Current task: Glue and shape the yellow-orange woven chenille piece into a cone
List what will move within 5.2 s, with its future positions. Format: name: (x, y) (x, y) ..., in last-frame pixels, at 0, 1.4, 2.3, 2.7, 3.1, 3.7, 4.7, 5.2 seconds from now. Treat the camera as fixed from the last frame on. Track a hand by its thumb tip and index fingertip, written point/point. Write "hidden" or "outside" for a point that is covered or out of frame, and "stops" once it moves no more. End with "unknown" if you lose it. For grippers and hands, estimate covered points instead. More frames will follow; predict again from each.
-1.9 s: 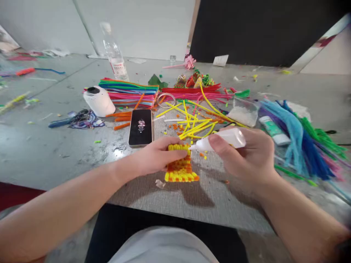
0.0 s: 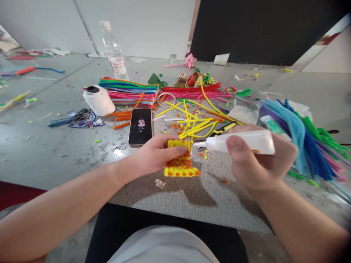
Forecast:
white glue bottle: (238, 143) (224, 146) (233, 149) (222, 148) (230, 150) (224, 144) (251, 119) (218, 133)
left hand: (192, 149)/(187, 154) (194, 151)/(187, 155) (192, 152)/(186, 156) (191, 153)/(185, 155) (190, 152)/(183, 155) (193, 154)/(186, 157) (196, 153)/(190, 158) (194, 154)/(189, 163)
right hand: (218, 139)/(236, 160) (211, 142)/(236, 163) (212, 144)/(232, 163) (207, 145)/(230, 163) (209, 144)/(230, 162) (208, 139)/(233, 162) (232, 112)/(241, 116) (215, 96)/(220, 124)

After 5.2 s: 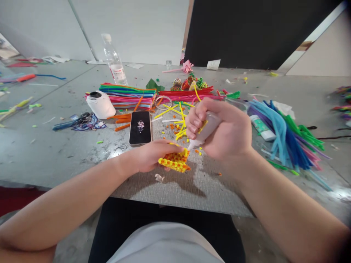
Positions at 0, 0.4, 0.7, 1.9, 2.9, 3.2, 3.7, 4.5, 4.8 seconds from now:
yellow-orange woven chenille piece: (176, 158) (176, 160) (176, 161) (174, 159) (175, 156) (175, 148) (173, 146) (174, 151) (174, 152)
white glue bottle: (205, 129) (204, 138) (205, 138) (197, 124) (183, 126) (198, 118) (198, 121) (219, 117) (221, 117)
left hand: (189, 149)/(185, 158) (189, 151)/(187, 156) (189, 151)/(186, 156) (188, 150)/(186, 154) (187, 159)/(185, 148) (186, 150)/(185, 146) (185, 146)/(183, 144) (187, 150)/(186, 150) (187, 150)/(185, 150)
right hand: (201, 99)/(207, 121) (249, 66)/(207, 132) (238, 70)/(208, 135) (213, 93)/(200, 106) (184, 130)/(189, 107) (197, 120)/(204, 106) (192, 127)/(202, 113) (207, 109)/(212, 127) (209, 109)/(214, 126)

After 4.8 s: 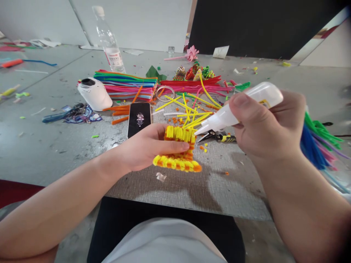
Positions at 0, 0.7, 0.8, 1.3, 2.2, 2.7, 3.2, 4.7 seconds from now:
yellow-orange woven chenille piece: (179, 150) (183, 150) (183, 150) (183, 152) (181, 153) (178, 153) (178, 152) (187, 152)
white glue bottle: (242, 108) (241, 115) (243, 116) (242, 122) (237, 132) (234, 135) (220, 143) (242, 120)
left hand: (195, 148)/(192, 148) (191, 144)/(198, 135) (190, 143)/(198, 132) (190, 147)/(192, 130) (188, 146)/(187, 127) (186, 144)/(186, 129) (188, 144)/(186, 132) (191, 151)/(194, 144)
right hand: (227, 97)/(231, 120) (224, 108)/(229, 130) (223, 112)/(233, 133) (215, 122)/(239, 143) (207, 136)/(237, 149) (201, 144)/(233, 153) (192, 158)/(237, 160) (220, 117)/(249, 147)

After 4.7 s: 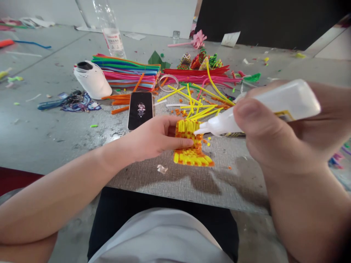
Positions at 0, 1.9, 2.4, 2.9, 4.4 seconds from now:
yellow-orange woven chenille piece: (190, 145) (217, 198) (217, 198) (229, 163) (250, 146)
white glue bottle: (263, 109) hidden hidden hidden (238, 188)
left hand: (196, 144)/(199, 137) (175, 192)/(174, 165) (189, 204)/(207, 201) (208, 167)/(209, 164) (227, 162)/(235, 161)

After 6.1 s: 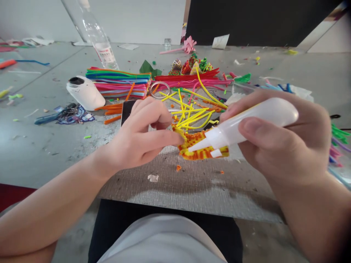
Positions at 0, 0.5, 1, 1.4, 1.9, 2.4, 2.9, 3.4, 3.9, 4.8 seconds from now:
yellow-orange woven chenille piece: (199, 143) (198, 144) (197, 142) (196, 141) (198, 144) (194, 150) (191, 150) (197, 146) (198, 146) (195, 143)
white glue bottle: (250, 125) (258, 131) (260, 133) (251, 133) (265, 126) (218, 137) (218, 135) (240, 136) (235, 136) (232, 137)
left hand: (169, 134)/(182, 145) (173, 136)/(183, 145) (164, 134)/(179, 147) (165, 133)/(180, 141) (171, 138)/(182, 145) (177, 143)/(177, 151) (175, 139)/(178, 149) (174, 138)/(181, 147) (175, 139)/(183, 147) (173, 136)/(179, 144)
right hand: (230, 120)/(230, 121) (231, 129)/(229, 127) (235, 131)/(232, 129) (227, 133)/(225, 130) (236, 124)/(235, 124) (196, 143)/(210, 144) (195, 136)/(210, 142) (238, 119)/(244, 142) (223, 123)/(230, 144) (212, 128)/(225, 137)

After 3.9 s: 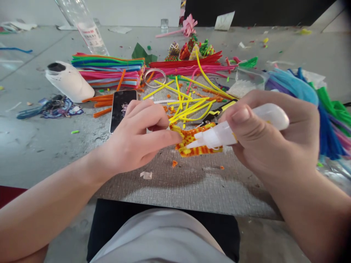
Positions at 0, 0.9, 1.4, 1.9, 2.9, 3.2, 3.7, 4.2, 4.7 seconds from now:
yellow-orange woven chenille piece: (195, 140) (192, 136) (193, 137) (187, 147) (189, 146) (188, 148) (189, 147) (189, 147) (191, 145)
white glue bottle: (241, 127) (236, 129) (249, 116) (205, 131) (222, 122) (205, 131) (217, 128) (217, 129) (240, 116)
right hand: (227, 110)/(234, 137) (213, 118)/(228, 128) (211, 118)/(241, 116) (190, 134)/(205, 137) (197, 124)/(216, 134) (190, 131)/(208, 140) (189, 134)/(207, 141) (190, 136)/(205, 143) (215, 115)/(224, 129)

